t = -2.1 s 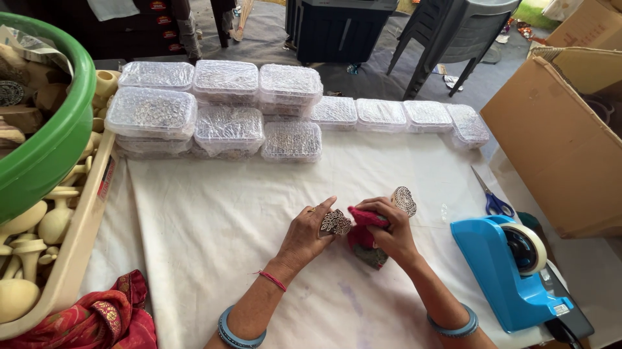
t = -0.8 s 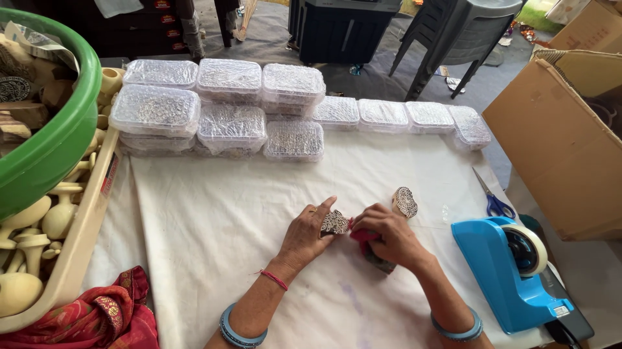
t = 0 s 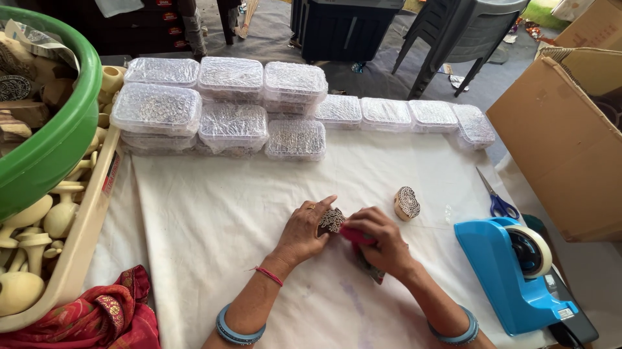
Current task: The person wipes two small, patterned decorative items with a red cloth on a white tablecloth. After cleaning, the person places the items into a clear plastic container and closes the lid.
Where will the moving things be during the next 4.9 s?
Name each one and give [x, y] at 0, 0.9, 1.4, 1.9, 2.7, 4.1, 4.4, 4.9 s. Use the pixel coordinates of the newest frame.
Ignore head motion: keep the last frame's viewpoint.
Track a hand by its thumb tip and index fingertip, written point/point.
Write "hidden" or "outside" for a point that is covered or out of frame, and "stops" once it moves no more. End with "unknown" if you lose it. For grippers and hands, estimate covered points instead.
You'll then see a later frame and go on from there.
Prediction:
leaf-shaped carved wooden block: [332, 221] [334, 219] [336, 220] [331, 217] [330, 217] [335, 218] [342, 219] [375, 206]
small red floral cloth: [362, 244] [358, 235] [370, 236] [355, 236] [354, 235] [371, 260] stops
left hand: [329, 236]/[336, 195] [334, 237]/[333, 190] [332, 236]/[331, 190] [327, 235]/[334, 191] [328, 232]/[334, 192] [324, 232]/[329, 191] [325, 231]/[329, 192] [328, 216]/[330, 185]
right hand: [361, 242]/[345, 224] [359, 238]/[344, 219] [378, 230]/[361, 213] [356, 239]/[340, 225] [351, 234]/[340, 223] [365, 235]/[361, 213] [347, 241]/[348, 203] [368, 223]/[378, 194]

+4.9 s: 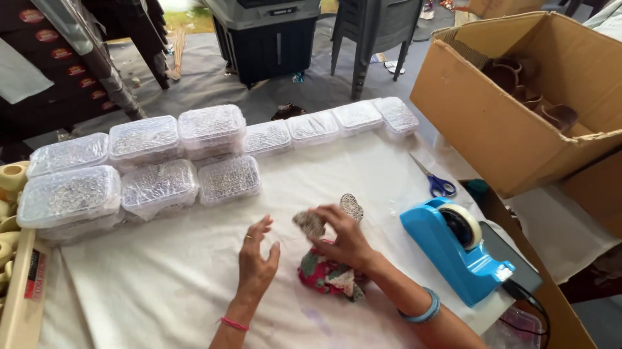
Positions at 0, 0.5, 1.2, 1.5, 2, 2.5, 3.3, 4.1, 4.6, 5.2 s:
leaf-shaped carved wooden block: [309, 224] [363, 192] [317, 218] [311, 216] stops
oval carved wooden block: [351, 207] [347, 205] [297, 228] [288, 224] stops
crumpled clear plastic bag: hidden hidden hidden hidden outside outside outside [471, 311] [276, 262] [268, 269]
left hand: [276, 243]/[267, 214] [351, 224]/[342, 179] [304, 245]/[289, 195] [288, 259]/[263, 218] [281, 260]/[274, 229] [272, 260]/[267, 229] [273, 265]/[267, 231] [271, 257]/[261, 233] [252, 267]/[251, 246] [253, 263]/[258, 266]
right hand: [312, 240]/[312, 210] [358, 201]/[364, 181] [320, 232]/[318, 208] [323, 219]/[324, 207] [344, 258]/[346, 241] [459, 337]/[464, 340] outside [487, 341]/[486, 304] [263, 314]/[249, 293] [286, 250]/[287, 219]

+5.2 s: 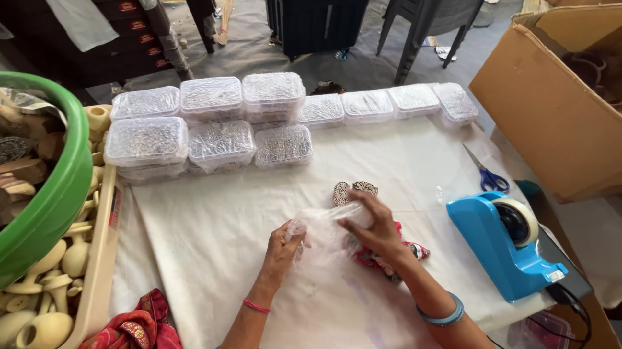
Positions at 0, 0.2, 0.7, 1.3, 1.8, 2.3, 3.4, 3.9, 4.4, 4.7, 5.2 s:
small red floral cloth: [391, 254] [391, 254] [391, 254] [391, 254] [391, 254] [391, 254] [345, 200] [363, 193] [387, 195] [401, 198] [401, 198]
crumpled clear plastic bag: [326, 235] [327, 232] [347, 231] [542, 301] outside hidden hidden hidden hidden outside outside
left hand: [305, 228]/[308, 232] [306, 228]/[309, 230] [320, 238]/[322, 212] [318, 245]/[319, 227] [306, 259]/[307, 239] outside/[59, 344] outside unknown
right hand: [341, 221]/[347, 192] [343, 223]/[345, 200] [357, 246]/[349, 223] [548, 314]/[564, 290] outside unknown

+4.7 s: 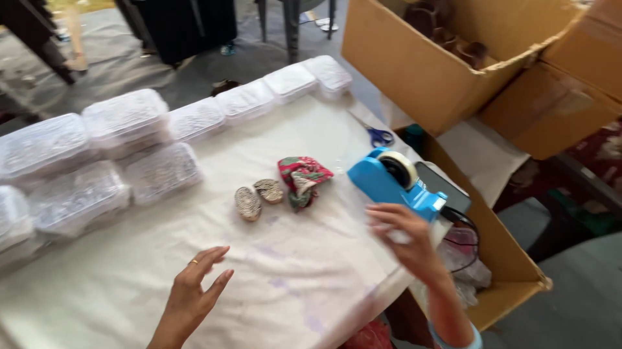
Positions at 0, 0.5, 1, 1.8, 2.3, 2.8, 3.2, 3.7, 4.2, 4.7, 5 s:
small red floral cloth: [302, 179] [302, 179] [302, 179] [302, 179] [302, 179] [302, 179] [302, 179] [303, 174] [302, 194] [231, 230] [222, 263]
clear plastic container with hinged lid: [459, 244] [459, 244] [459, 244] [558, 232] [559, 213] [512, 221] [262, 264] [233, 228] [239, 222] [235, 224] [232, 218]
left hand: [230, 273]/[227, 247] [240, 272]/[241, 254] [238, 272]/[239, 255] [243, 268]/[244, 253] [238, 272]/[239, 255] [236, 270]/[238, 253] [214, 257]/[235, 235] [180, 233]/[203, 227] [188, 227]/[207, 220] [193, 227]/[209, 217] [191, 228]/[203, 215]
right hand: [379, 229]/[375, 212] [481, 248]/[495, 247] [468, 262]/[490, 261] [590, 252]/[587, 251] [604, 233]/[602, 235] [570, 224]/[563, 226] [276, 235]/[275, 227] [308, 195]/[298, 176] [296, 217]/[294, 182] [242, 240]/[233, 229] [219, 274]/[203, 265]

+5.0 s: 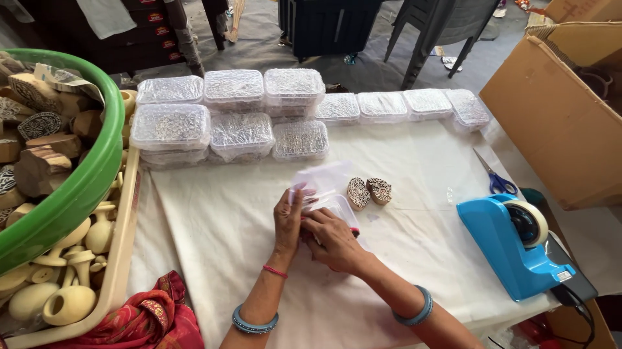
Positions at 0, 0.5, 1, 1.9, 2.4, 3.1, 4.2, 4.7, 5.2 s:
small red floral cloth: [321, 233] [340, 191] [349, 185] [347, 203] [325, 225] [342, 205] [334, 204] [341, 202] [341, 215]
clear plastic container with hinged lid: [324, 199] [331, 225] [335, 225] [332, 216] [339, 207] [318, 203] [336, 237] [338, 239] [334, 234]
left hand: [299, 191]/[308, 185] [308, 192]/[323, 191] [305, 194]/[326, 186] [314, 200]/[323, 187] [311, 199]/[324, 187] [301, 194]/[307, 186] [316, 207]/[334, 218] [309, 205]/[335, 220] [297, 201]/[328, 211]
right hand: [309, 241]/[299, 227] [340, 202]/[338, 184] [353, 204]/[345, 183] [349, 212]/[346, 193] [327, 230]/[317, 208] [348, 214]/[341, 199] [343, 211]/[338, 197] [347, 208]/[345, 192] [348, 225]/[340, 219]

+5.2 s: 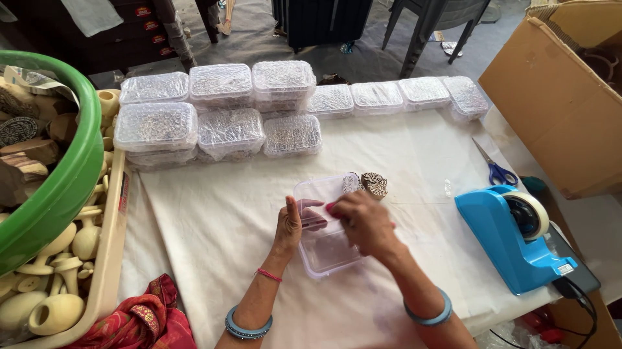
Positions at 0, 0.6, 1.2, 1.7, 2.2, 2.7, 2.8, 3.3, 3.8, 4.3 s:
small red floral cloth: [332, 209] [330, 199] [315, 211] [328, 207] [307, 245] [375, 240] [350, 284] [325, 214] [321, 217] [345, 259]
clear plastic container with hinged lid: [328, 228] [304, 200] [313, 194] [317, 200] [309, 193] [340, 205] [343, 208] [313, 196] [314, 196] [333, 204]
left hand: [288, 196]/[321, 205] [283, 190]/[295, 184] [295, 195]/[311, 189] [302, 205]/[311, 194] [286, 199]/[301, 190] [323, 216]/[328, 202] [327, 219]/[331, 202] [298, 199]/[310, 191] [299, 202]/[307, 195] [320, 216]/[323, 201]
right hand: [340, 219]/[332, 213] [335, 210]/[328, 197] [325, 224]/[307, 211] [332, 218]/[332, 199] [309, 249]/[300, 245] [329, 235]/[331, 234] [324, 249]/[325, 245] [327, 212]/[322, 197] [318, 219]/[310, 205] [332, 220]/[339, 218]

